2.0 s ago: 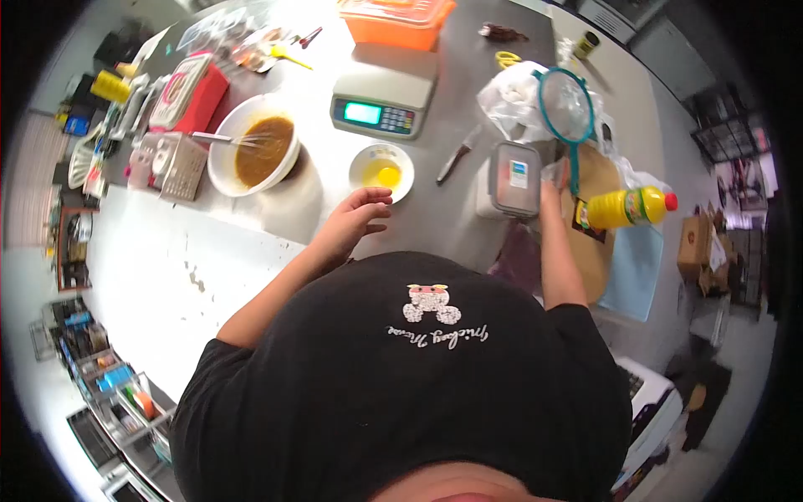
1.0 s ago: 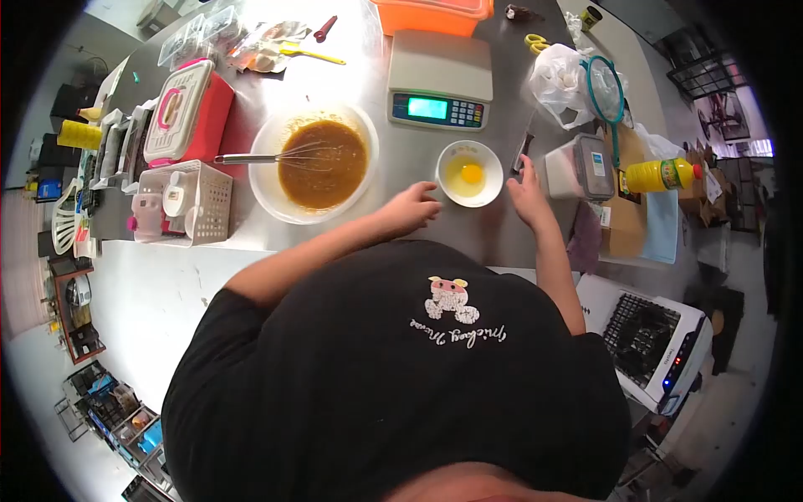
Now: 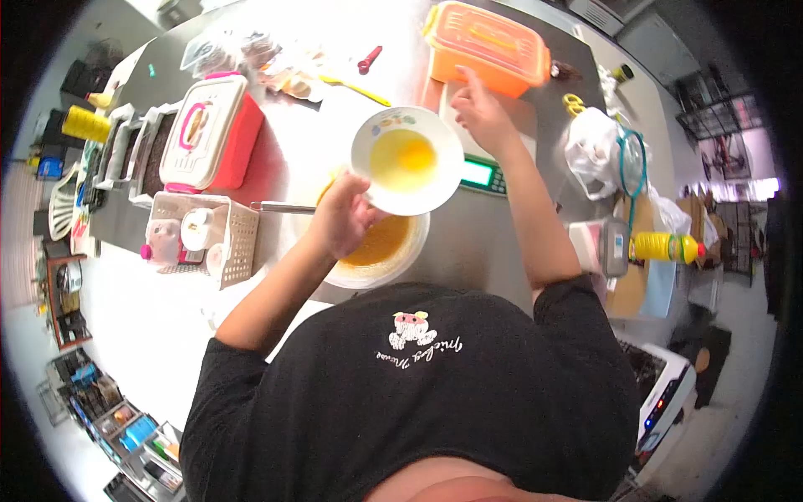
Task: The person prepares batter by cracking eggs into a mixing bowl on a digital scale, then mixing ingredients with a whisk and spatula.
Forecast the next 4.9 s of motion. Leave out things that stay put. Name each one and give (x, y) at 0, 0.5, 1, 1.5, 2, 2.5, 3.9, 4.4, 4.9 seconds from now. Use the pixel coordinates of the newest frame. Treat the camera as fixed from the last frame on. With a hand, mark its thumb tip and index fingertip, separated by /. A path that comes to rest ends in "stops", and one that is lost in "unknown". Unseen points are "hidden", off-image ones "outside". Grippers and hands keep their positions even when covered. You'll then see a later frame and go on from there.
small white ceramic bowl: (406, 159) (297, 214) (303, 221) (323, 236) (333, 241) (341, 233) (335, 222) (323, 219) (325, 227)
yellow spatula: (354, 89) (340, 80) (382, 81) (417, 204) (383, 233) (385, 219) (385, 213) (390, 221) (384, 229)
left hand: (364, 183)/(376, 161) (262, 245)/(281, 227) (277, 246)/(276, 218) (309, 262)/(294, 216) (319, 269)/(318, 226) (322, 262)/(319, 222) (315, 253)/(308, 217) (307, 249)/(296, 213) (307, 255)/(292, 218)
right hand: (453, 104)/(459, 75) (367, 97)/(364, 90) (424, 109)/(414, 99) (478, 218)/(459, 204) (429, 249)/(414, 239) (424, 228)/(414, 221) (430, 224)/(421, 219) (435, 233)/(426, 229) (426, 241)/(416, 234)

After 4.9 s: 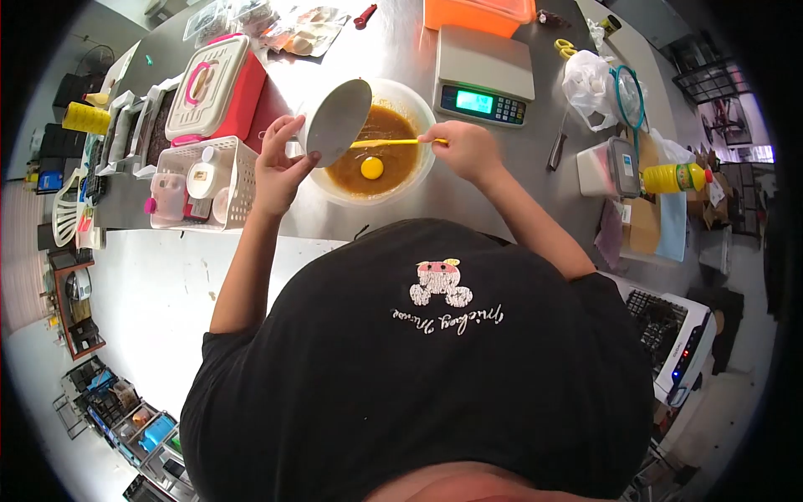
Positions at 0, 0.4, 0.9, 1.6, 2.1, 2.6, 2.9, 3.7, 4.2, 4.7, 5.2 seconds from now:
small white ceramic bowl: (336, 122) (320, 103) (496, 132) (514, 176) stops
yellow spatula: (394, 142) (412, 158) (584, 136) (556, 179) (565, 174) stops
dark-handled knife: (558, 142) (558, 142) (558, 142) (558, 142) (558, 142) (558, 142) (558, 142) (591, 217) (599, 176) (566, 172) (562, 177)
white egg (shell): hidden hidden hidden hidden hidden hidden hidden (593, 102) (567, 142) (544, 151) (536, 156)
left hand: (318, 157)/(303, 118) (297, 123)/(281, 102) (463, 128)/(459, 120) (500, 174)/(494, 170) (568, 121)/(567, 114) (593, 90)/(591, 87) (602, 94)/(597, 85) (599, 98)/(589, 98) (566, 143)/(563, 143) (542, 152)/(538, 149) (534, 154)/(530, 156)
right hand: (438, 144)/(427, 140) (462, 162)/(451, 159) (604, 181)/(599, 164) (581, 184)/(569, 176) (656, 220)/(655, 215) (581, 205)/(572, 194) (561, 171)/(563, 155) (605, 238)/(600, 224) (609, 216)/(613, 190) (572, 209)/(577, 186) (563, 215)/(567, 191)

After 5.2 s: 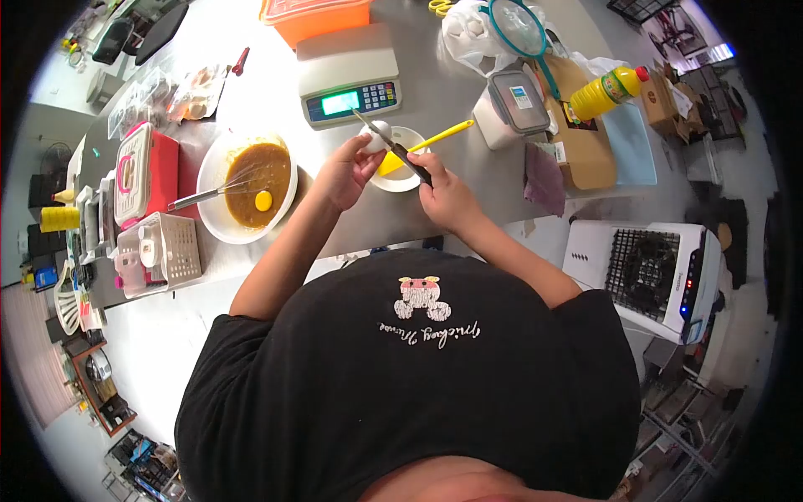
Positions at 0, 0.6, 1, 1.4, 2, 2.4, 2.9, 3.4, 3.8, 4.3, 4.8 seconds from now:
dark-handled knife: (394, 147) (486, 181) (480, 169) stops
white egg (shell): (375, 136) (372, 135) (384, 145) (386, 155) (386, 155) (390, 156) (393, 156) (395, 157) (384, 156) (382, 152) (374, 151)
left hand: (365, 135)/(374, 138) (363, 136)/(366, 139) (375, 148)/(376, 149) (380, 159)/(379, 150) (386, 160)/(383, 152) (390, 165)/(385, 153) (389, 164)/(384, 149) (389, 170)/(391, 151) (381, 163)/(385, 142) (381, 165)/(382, 143) (375, 161)/(374, 142)
right hand: (425, 184)/(415, 157) (495, 217)/(495, 195) (477, 193)/(481, 169) (395, 161)/(398, 144) (390, 164)/(396, 149) (392, 164)/(400, 154) (395, 165)/(406, 151) (415, 161)/(412, 144) (422, 166)/(418, 149) (422, 170)/(421, 149) (418, 164)/(416, 146)

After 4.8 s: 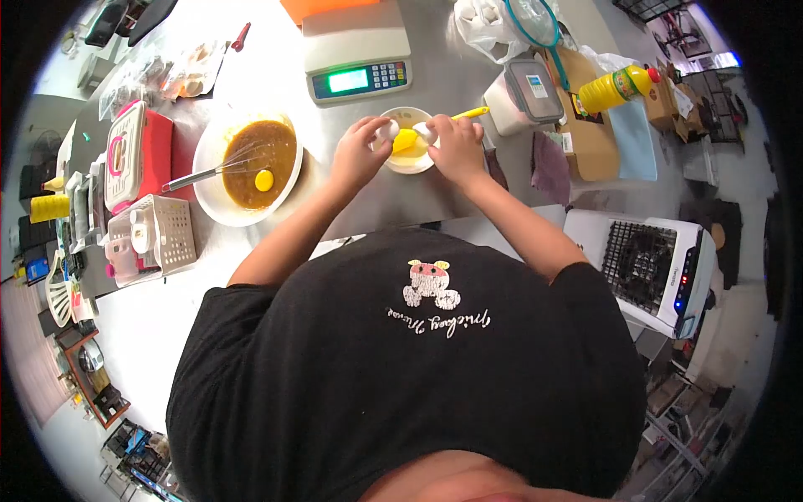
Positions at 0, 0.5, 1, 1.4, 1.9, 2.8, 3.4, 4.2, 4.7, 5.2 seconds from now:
white egg (shell): (388, 131) (374, 113) (181, 65) (205, 65) (238, 67) (238, 67) (238, 67) (223, 75) (209, 77) (196, 80)
white paper tissue: hidden hidden hidden hidden hidden (597, 116) (555, 136) (425, 114) (442, 117) (435, 116)
left hand: (388, 140)/(387, 122) (353, 114)/(370, 111) (193, 68)/(195, 65) (189, 83)/(192, 79) (186, 75)/(189, 72) (607, 133)/(603, 117) (559, 134)/(534, 99) (226, 80)/(206, 58) (189, 61)/(179, 53) (185, 70)/(182, 55)
right hand: (432, 146)/(431, 127) (397, 141)/(403, 99) (483, 198)/(485, 168) (524, 243)/(526, 219) (577, 169)/(584, 154) (607, 129)/(607, 122) (557, 131)/(561, 132) (438, 103)/(429, 98) (453, 116)/(443, 109) (444, 109)/(443, 92)

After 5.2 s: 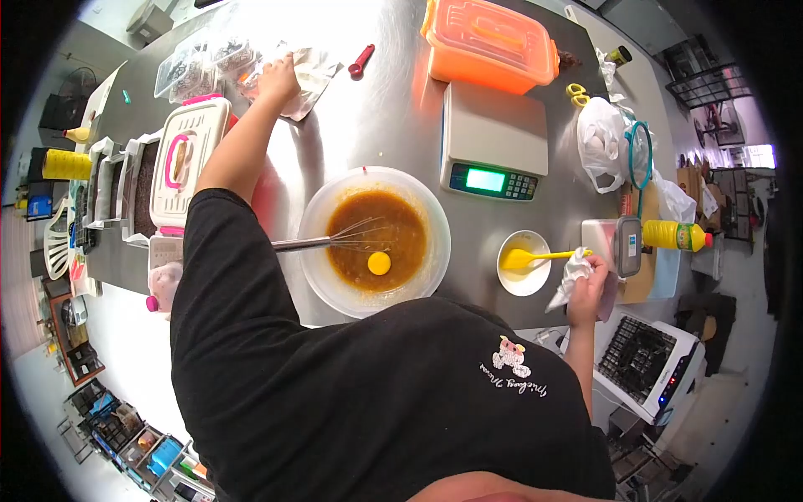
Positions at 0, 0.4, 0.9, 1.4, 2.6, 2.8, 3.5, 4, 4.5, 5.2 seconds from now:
white paper tissue: (571, 274) (538, 231) (342, 84) (393, 149) (348, 116) stops
metal whisk: (329, 241) (329, 241) (329, 241) (329, 241) (329, 241) (327, 235) (340, 268) (341, 238) (355, 258) (341, 233)
large white mixing bowl: (375, 241) (375, 241) (375, 241) (375, 241) (375, 241) (375, 241) (382, 246) (387, 250) (398, 250) (395, 250)
left hand: (289, 78)/(288, 56) (474, 173)/(490, 149) (349, 101)/(352, 100) (384, 152)/(393, 151) (296, 253)/(231, 269) (291, 225)/(258, 222) (305, 238)/(310, 269) (324, 190)/(327, 215) (348, 221)/(348, 240) (345, 177)/(337, 197)
right hand: (582, 273)/(587, 259) (541, 228)/(546, 224) (556, 264)/(575, 225) (558, 286)/(571, 252) (575, 300)/(576, 279) (549, 305)/(545, 281) (447, 251)/(456, 218) (453, 253)/(460, 219) (463, 252)/(467, 217) (462, 251)/(467, 217)

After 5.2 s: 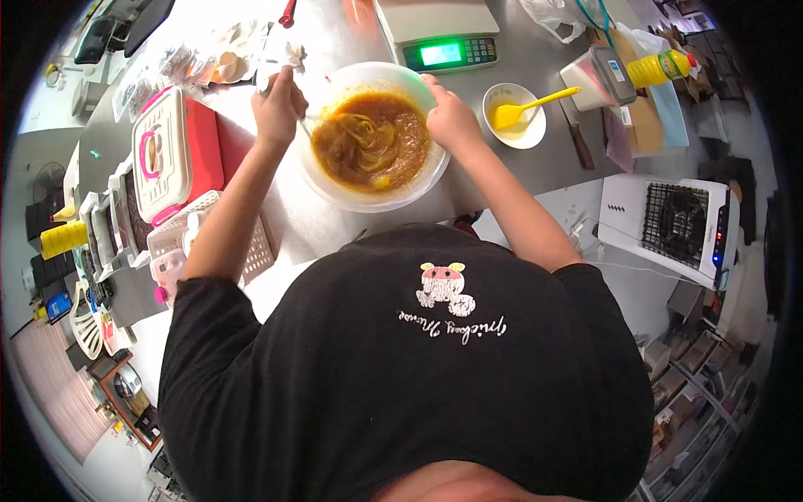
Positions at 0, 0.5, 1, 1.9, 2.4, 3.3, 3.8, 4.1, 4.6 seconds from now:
metal whisk: (306, 129) (338, 90) (347, 134) (357, 118) (341, 117) (346, 143) (370, 169) (325, 131) (356, 88)
large white mixing bowl: (373, 137) (378, 139) (383, 144) (378, 149) (381, 158) (387, 160) (389, 158) (383, 159) (388, 154)
left hand: (287, 69)/(286, 90) (315, 52)/(321, 73) (339, 82)/(337, 100) (335, 64)/(339, 87) (336, 65)/(335, 88) (356, 82)/(348, 99) (400, 159)/(391, 179) (309, 78)/(306, 102) (329, 46)/(340, 63)
right hand: (438, 109)/(428, 76) (438, 107)/(427, 76) (440, 107)/(428, 80) (433, 111)/(420, 82) (435, 114)/(417, 85) (435, 113)/(412, 87) (434, 106)/(416, 85) (433, 107)/(410, 85) (439, 106)/(419, 83)

